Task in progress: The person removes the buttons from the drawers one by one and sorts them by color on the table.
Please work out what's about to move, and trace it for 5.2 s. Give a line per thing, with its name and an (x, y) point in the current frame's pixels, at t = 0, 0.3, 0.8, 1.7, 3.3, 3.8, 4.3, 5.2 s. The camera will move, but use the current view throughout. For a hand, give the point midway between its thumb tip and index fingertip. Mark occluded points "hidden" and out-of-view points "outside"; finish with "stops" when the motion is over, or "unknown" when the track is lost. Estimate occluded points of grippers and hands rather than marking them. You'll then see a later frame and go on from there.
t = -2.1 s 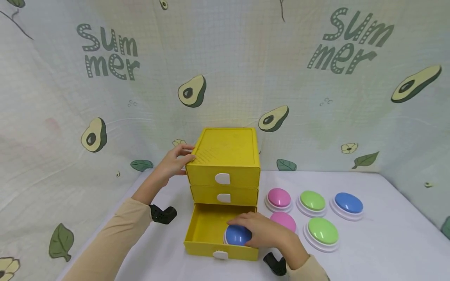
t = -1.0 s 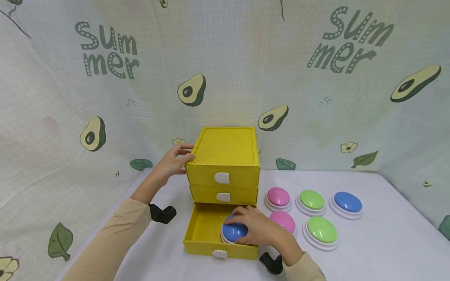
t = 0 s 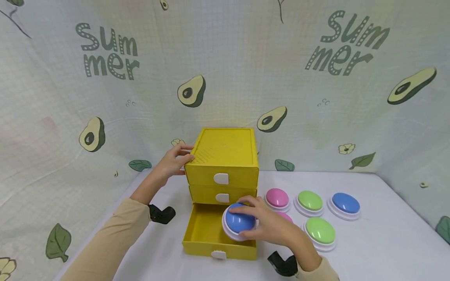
blue button with white base: (239, 221) (247, 220) (270, 220) (319, 211) (358, 233) stops
right hand: (235, 228) (243, 226) (266, 225) (318, 213) (358, 231) unknown

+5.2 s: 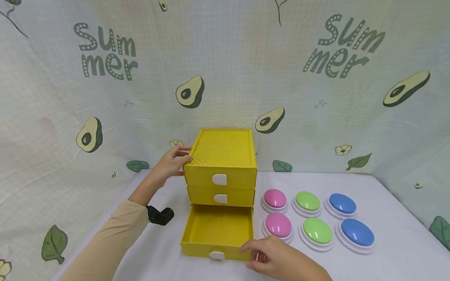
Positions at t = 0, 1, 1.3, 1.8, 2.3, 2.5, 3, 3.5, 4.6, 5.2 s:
yellow drawer with white handle: (219, 233) (218, 232) (218, 233) (218, 233) (219, 230) (218, 229) (219, 226) (219, 224) (221, 217) (221, 214)
right hand: (244, 266) (220, 266) (220, 263) (219, 259) (220, 253) (220, 251) (220, 246) (222, 241) (224, 223) (224, 219)

